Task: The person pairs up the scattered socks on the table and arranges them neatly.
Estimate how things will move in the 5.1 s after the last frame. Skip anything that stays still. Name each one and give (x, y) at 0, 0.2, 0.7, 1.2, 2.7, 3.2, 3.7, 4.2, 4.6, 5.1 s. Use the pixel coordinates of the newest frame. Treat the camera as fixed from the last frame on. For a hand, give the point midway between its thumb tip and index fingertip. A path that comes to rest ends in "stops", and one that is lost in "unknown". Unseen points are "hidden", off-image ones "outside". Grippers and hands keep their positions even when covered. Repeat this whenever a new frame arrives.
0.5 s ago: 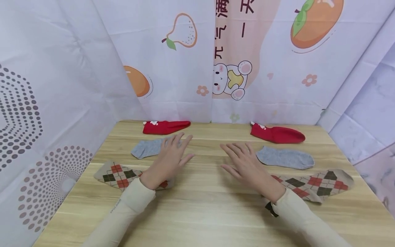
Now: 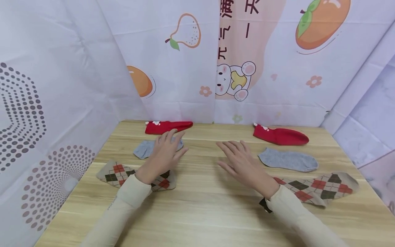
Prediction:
left hand: (184, 141) (181, 140) (173, 137) (167, 136) (150, 130) (146, 127) (145, 125) (142, 127) (142, 128) (145, 127)
right hand: (216, 154) (214, 153) (210, 147) (198, 141) (181, 128) (181, 126) (181, 123) (184, 131) (187, 128) (188, 127)

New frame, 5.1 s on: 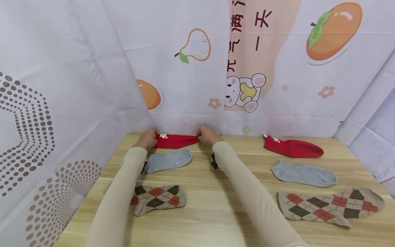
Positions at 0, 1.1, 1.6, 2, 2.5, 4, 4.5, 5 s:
red sock with white decoration: (175, 141) (187, 137) (198, 139) (205, 141) (213, 149) (236, 181) (237, 193) (237, 202)
left hand: (153, 138) (162, 131) (173, 131) (180, 133) (187, 142) (208, 171) (208, 182) (208, 192)
right hand: (196, 138) (213, 140) (227, 142) (236, 145) (247, 154) (279, 187) (280, 197) (282, 205)

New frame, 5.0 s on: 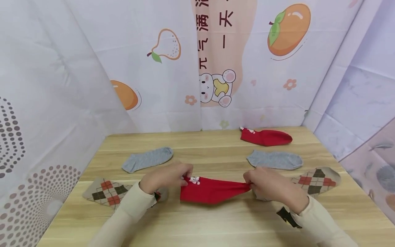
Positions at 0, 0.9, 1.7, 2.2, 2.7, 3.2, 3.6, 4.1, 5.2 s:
red sock with white decoration: (212, 190) (211, 197) (212, 198) stops
left hand: (185, 184) (195, 188) (198, 196) (203, 182) (210, 171) (214, 165) (217, 162) (222, 161) (242, 136)
right hand: (251, 189) (237, 190) (237, 199) (246, 183) (253, 171) (259, 162) (265, 155) (268, 150) (283, 134)

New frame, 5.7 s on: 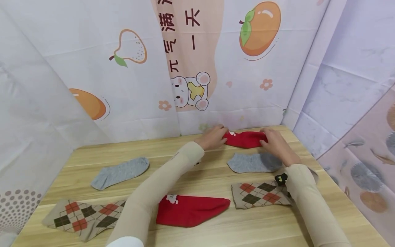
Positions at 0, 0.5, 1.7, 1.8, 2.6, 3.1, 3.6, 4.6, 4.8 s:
red sock with white decoration: (246, 139) (247, 141) (242, 140) (241, 141) (230, 143) (223, 147) (217, 151) (207, 158) (205, 163)
left hand: (227, 137) (228, 138) (220, 133) (219, 134) (207, 136) (200, 142) (193, 147) (181, 152) (178, 157)
right hand: (260, 136) (263, 146) (270, 136) (269, 136) (258, 139) (251, 140) (245, 143) (238, 150) (236, 153)

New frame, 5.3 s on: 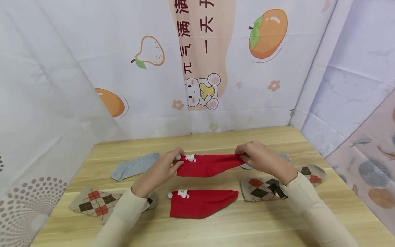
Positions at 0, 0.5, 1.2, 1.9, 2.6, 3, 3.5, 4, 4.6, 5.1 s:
red sock with white decoration: (208, 165) (200, 177) (196, 195) (198, 195) (197, 190) (198, 163) (198, 150) (198, 145) (197, 141) (195, 142)
left hand: (183, 162) (176, 175) (171, 189) (197, 224) (196, 214) (197, 182) (200, 165) (200, 159) (199, 153) (193, 174)
right hand: (238, 158) (233, 172) (230, 185) (213, 214) (209, 206) (207, 175) (209, 159) (207, 152) (205, 148) (203, 165)

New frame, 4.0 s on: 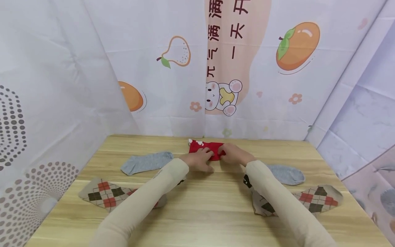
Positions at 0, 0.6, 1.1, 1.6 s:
left hand: (213, 164) (212, 158) (207, 180) (201, 184)
right hand: (220, 158) (219, 154) (217, 171) (208, 179)

